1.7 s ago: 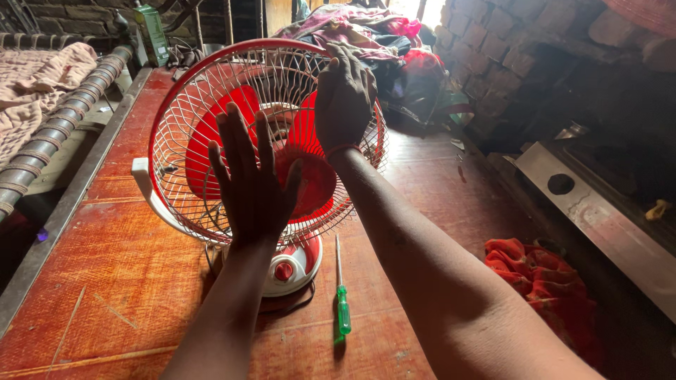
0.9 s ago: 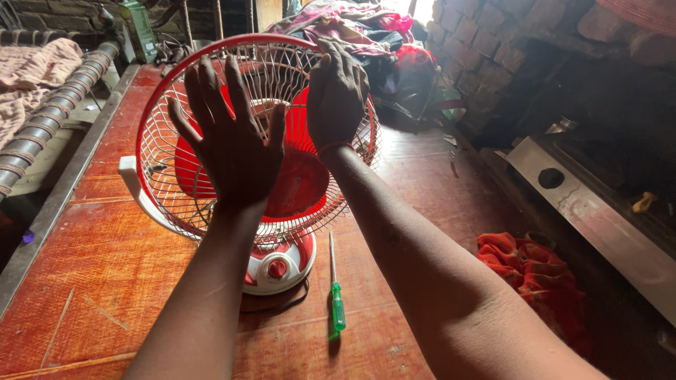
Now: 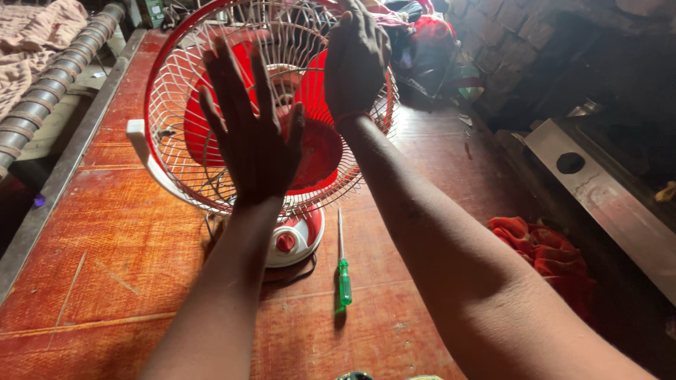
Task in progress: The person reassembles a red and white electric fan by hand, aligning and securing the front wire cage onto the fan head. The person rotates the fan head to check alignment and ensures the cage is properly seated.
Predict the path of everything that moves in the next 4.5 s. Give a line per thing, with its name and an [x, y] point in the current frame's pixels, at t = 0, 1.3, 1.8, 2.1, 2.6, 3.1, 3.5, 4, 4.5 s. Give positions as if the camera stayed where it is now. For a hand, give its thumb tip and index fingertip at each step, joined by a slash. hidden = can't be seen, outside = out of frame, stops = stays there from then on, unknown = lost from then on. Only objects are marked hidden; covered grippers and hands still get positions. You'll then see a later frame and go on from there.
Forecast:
left hand: [298, 99]/[251, 48] [302, 158]/[277, 115] [304, 157]/[275, 118] [305, 157]/[276, 118] [289, 126]/[279, 105] [287, 126]/[290, 100] [292, 124]/[282, 108] [280, 122]/[272, 116] [290, 114]/[272, 91]
right hand: [343, 19]/outside [330, 46]/[338, 22] [326, 69]/[335, 28] [326, 72]/[338, 31] [296, 94]/[321, 49] [296, 98]/[322, 53] [297, 100]/[322, 56] [309, 107]/[321, 60] [318, 112]/[322, 61]

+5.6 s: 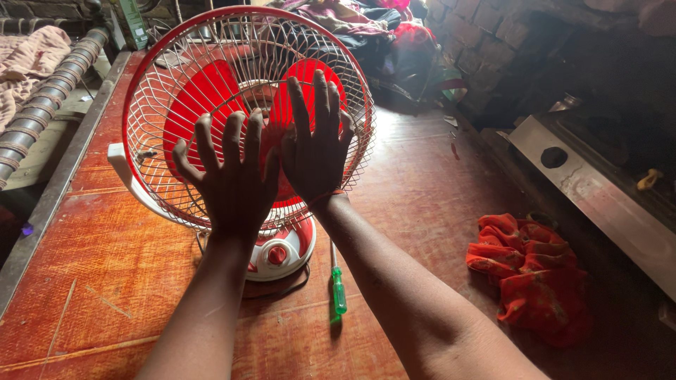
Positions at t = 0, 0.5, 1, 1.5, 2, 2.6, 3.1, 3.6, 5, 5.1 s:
left hand: [275, 149]/[253, 116] [275, 131]/[251, 116] [275, 133]/[252, 120] [274, 124]/[244, 109] [272, 124]/[238, 98] [275, 126]/[236, 99] [268, 126]/[236, 98] [257, 129]/[236, 99] [251, 127]/[236, 100] [246, 125]/[237, 99]
right hand: [294, 127]/[296, 81] [292, 124]/[299, 81] [293, 126]/[299, 81] [289, 122]/[302, 81] [293, 124]/[301, 81] [282, 125]/[302, 83] [274, 131]/[300, 83] [286, 126]/[299, 84] [302, 123]/[300, 86] [303, 124]/[300, 84]

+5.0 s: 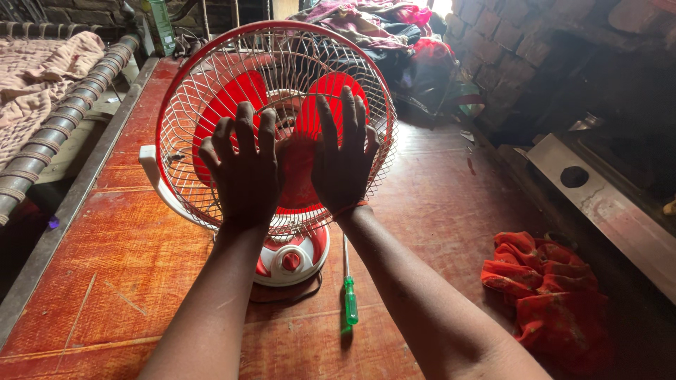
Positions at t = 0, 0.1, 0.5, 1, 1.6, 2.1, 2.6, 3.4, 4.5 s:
left hand: [275, 136]/[262, 110] [270, 135]/[263, 110] [283, 139]/[262, 111] [285, 140]/[262, 112] [285, 142]/[266, 113] [279, 141]/[259, 115] [251, 174]/[193, 152] [251, 180]/[164, 191] [172, 164]/[158, 182]
right hand: [324, 134]/[324, 98] [326, 135]/[324, 97] [313, 138]/[323, 102] [296, 190]/[305, 157] [320, 87]/[346, 51] [305, 54]/[317, 23] [312, 60]/[323, 28] [299, 157]/[322, 119] [375, 125]/[400, 113]

